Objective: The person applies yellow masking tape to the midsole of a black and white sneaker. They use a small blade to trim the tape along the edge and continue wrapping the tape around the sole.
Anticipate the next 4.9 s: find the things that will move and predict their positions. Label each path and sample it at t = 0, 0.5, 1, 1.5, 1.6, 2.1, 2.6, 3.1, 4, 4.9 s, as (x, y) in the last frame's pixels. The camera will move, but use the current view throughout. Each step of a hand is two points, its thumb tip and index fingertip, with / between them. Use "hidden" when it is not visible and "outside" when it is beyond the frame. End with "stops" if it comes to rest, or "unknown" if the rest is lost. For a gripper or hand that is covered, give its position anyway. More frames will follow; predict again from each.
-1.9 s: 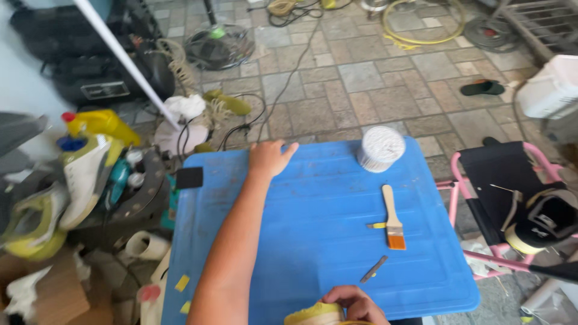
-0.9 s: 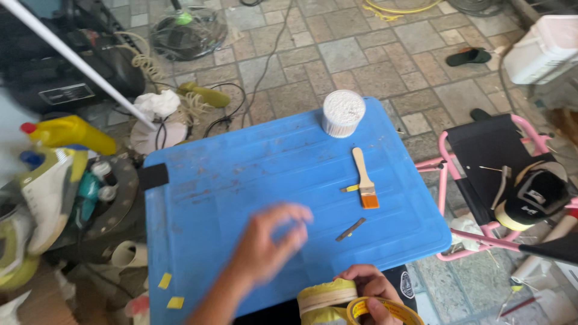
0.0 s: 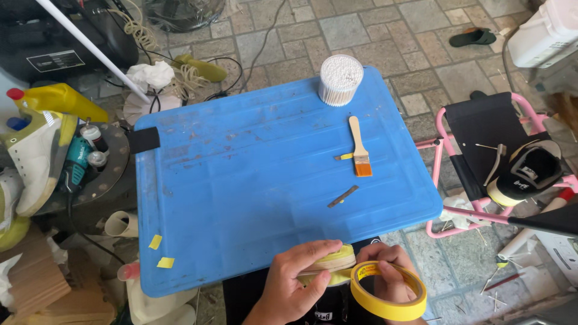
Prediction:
black and white sneaker with taped sole: (329, 269) (329, 272) (324, 275) (319, 279) (319, 279) (318, 280) (320, 282) (320, 280) (293, 290) (297, 295)
yellow masking tape roll: (388, 290) (387, 293) (377, 296) (372, 304) (372, 304) (372, 305) (375, 305) (374, 305) (344, 305) (357, 307)
left hand: (329, 271)/(338, 244) (334, 283)/(337, 250) (326, 282)/(330, 254) (321, 289)/(324, 260) (320, 288)/(324, 261) (320, 289)/(324, 261) (308, 289)/(325, 261) (329, 295)/(324, 265) (292, 295)/(288, 272) (297, 304)/(292, 280)
right hand: (383, 265)/(381, 269) (383, 267)/(380, 272) (372, 272)/(369, 274) (370, 279)/(366, 285) (369, 280)/(366, 286) (367, 282)/(365, 289) (366, 284)/(365, 289) (367, 284)/(366, 292) (334, 295)/(337, 288) (358, 319)/(375, 306)

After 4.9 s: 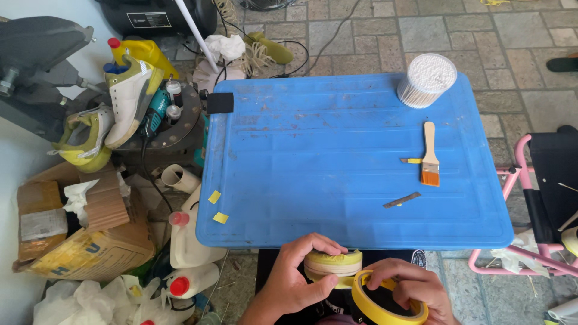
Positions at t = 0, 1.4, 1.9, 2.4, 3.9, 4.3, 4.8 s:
yellow masking tape roll: (389, 299) (389, 300) (381, 301) (380, 301) (376, 296) (368, 293) (368, 293)
left hand: (334, 277)/(332, 255) (334, 283)/(334, 255) (335, 280)/(327, 255) (331, 280)/(326, 253) (334, 281)/(324, 253) (326, 279)/(318, 254) (326, 279)/(318, 254)
right hand: (391, 309)/(408, 304) (417, 314)/(403, 309) (372, 316)/(399, 309) (382, 316)/(400, 311) (418, 312)/(393, 310) (412, 305)/(382, 310) (407, 307)/(384, 309)

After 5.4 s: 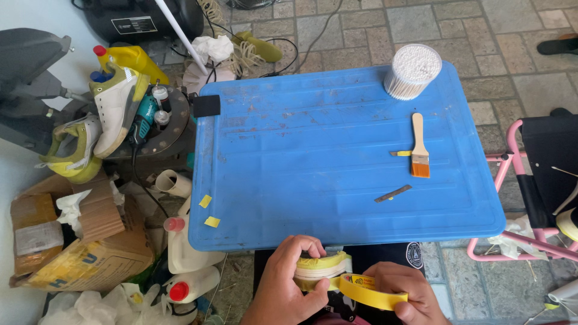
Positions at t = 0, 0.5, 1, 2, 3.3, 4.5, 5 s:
black and white sneaker with taped sole: (323, 271) (323, 273) (323, 274) (324, 274) (322, 267) (319, 267) (275, 252)
yellow masking tape roll: (373, 292) (372, 293) (374, 292) (371, 289) (376, 271) (363, 276) (317, 275)
left hand: (323, 284)/(315, 258) (319, 287)/(315, 260) (324, 290)/(315, 260) (331, 281)/(316, 259) (300, 285)/(313, 244) (326, 271)/(317, 252) (270, 260)/(266, 240)
right hand: (403, 303)/(389, 304) (402, 302)/(389, 308) (402, 302)/(392, 306) (394, 295)/(390, 302) (401, 271)/(377, 275) (359, 286)/(370, 273) (322, 281)/(319, 256)

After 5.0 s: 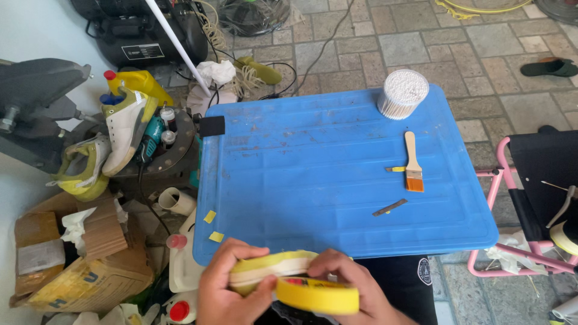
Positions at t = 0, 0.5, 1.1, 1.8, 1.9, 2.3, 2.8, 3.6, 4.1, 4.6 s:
black and white sneaker with taped sole: (275, 271) (297, 188) (312, 187) (322, 184) (323, 184) (321, 183) (319, 180) (311, 180) stops
yellow masking tape roll: (317, 294) (278, 227) (330, 235) (347, 226) (347, 225) (346, 224) (341, 212) (333, 225) (327, 213) (327, 212)
left hand: (271, 279)/(267, 259) (250, 217)/(235, 208) (296, 239)/(276, 235) (321, 250)/(298, 237) (320, 248)/(298, 235) (316, 247)/(296, 226) (307, 242)/(289, 220) (300, 240)/(282, 217) (299, 241)/(282, 220) (300, 248)/(283, 220)
right hand: (323, 301)/(319, 275) (288, 217)/(287, 200) (314, 215)/(319, 201) (335, 204)/(330, 194) (336, 203)/(331, 195) (338, 202)/(333, 194) (337, 190)/(332, 184) (328, 202)/(320, 196) (324, 189)/(320, 180) (323, 187)/(319, 180)

